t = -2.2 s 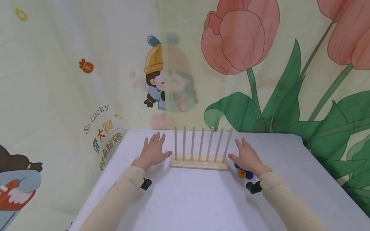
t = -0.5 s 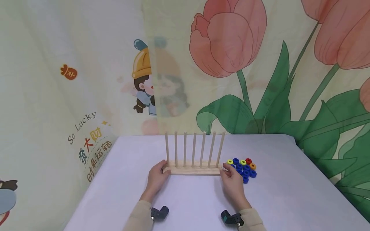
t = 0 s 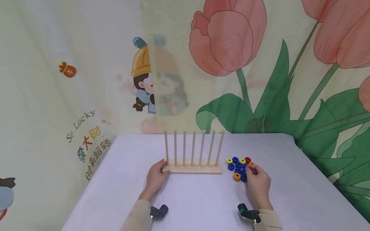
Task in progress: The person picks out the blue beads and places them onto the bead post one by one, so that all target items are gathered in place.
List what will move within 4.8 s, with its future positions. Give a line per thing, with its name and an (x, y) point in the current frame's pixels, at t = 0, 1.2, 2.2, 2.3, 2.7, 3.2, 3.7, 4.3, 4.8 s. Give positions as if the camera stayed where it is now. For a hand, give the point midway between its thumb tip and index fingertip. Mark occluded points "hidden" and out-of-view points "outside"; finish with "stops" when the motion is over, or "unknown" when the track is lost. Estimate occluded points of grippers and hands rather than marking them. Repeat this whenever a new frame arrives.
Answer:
blue bead: (243, 178) (244, 177) (214, 138) (206, 135) (186, 131) (177, 126) (167, 129) (166, 133) (168, 163)
right hand: (247, 168) (244, 176) (213, 139) (204, 136) (184, 131) (174, 126) (165, 128) (163, 133) (167, 129)

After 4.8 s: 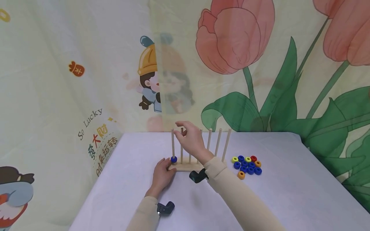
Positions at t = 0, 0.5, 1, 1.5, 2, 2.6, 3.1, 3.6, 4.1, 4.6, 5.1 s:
blue bead: (258, 171) (258, 171) (258, 171) (258, 171) (258, 171) (260, 169) (259, 170) (259, 171) (261, 168) (253, 162) (234, 162)
right hand: (174, 128) (188, 140) (212, 156) (232, 162) (260, 163) (261, 170) (260, 171) (259, 172) (261, 168) (253, 162) (233, 162)

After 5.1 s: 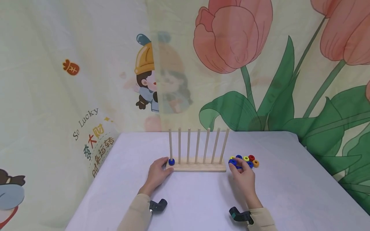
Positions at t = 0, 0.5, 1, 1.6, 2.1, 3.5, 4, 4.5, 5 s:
blue bead: (232, 162) (215, 157) (198, 146) (184, 132) (172, 126) (169, 129) (172, 158) stops
right hand: (232, 162) (213, 156) (195, 146) (181, 132) (171, 126) (167, 130) (168, 129) (174, 136) (188, 156)

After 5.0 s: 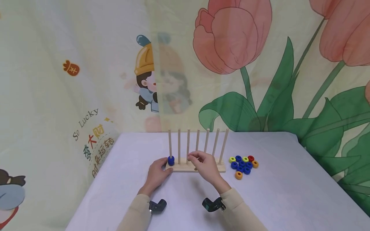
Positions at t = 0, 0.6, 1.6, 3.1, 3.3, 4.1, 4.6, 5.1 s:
blue bead: (247, 171) (247, 171) hidden (247, 171) (247, 171) (246, 172) (249, 166) (234, 165)
right hand: (187, 157) (208, 165) (233, 165) (246, 172) (247, 172) (246, 173) (248, 167) (233, 166)

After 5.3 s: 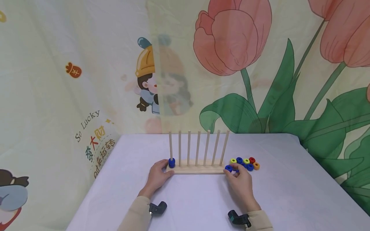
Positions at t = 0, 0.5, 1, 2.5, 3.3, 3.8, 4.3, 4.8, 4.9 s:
blue bead: (228, 168) (214, 170) (199, 159) (174, 126) (171, 132) (172, 156) stops
right hand: (227, 169) (211, 171) (196, 160) (172, 126) (168, 131) (169, 132) (180, 142) (197, 163) (202, 164)

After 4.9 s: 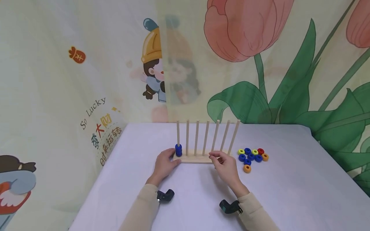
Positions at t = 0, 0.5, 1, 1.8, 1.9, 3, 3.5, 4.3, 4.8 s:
blue bead: (247, 162) (247, 162) (247, 162) (247, 162) (247, 162) (251, 156) (238, 152) (218, 143) (205, 132)
right hand: (210, 156) (237, 154) (253, 159) (251, 163) (249, 163) (250, 155) (237, 152) (216, 144) (203, 133)

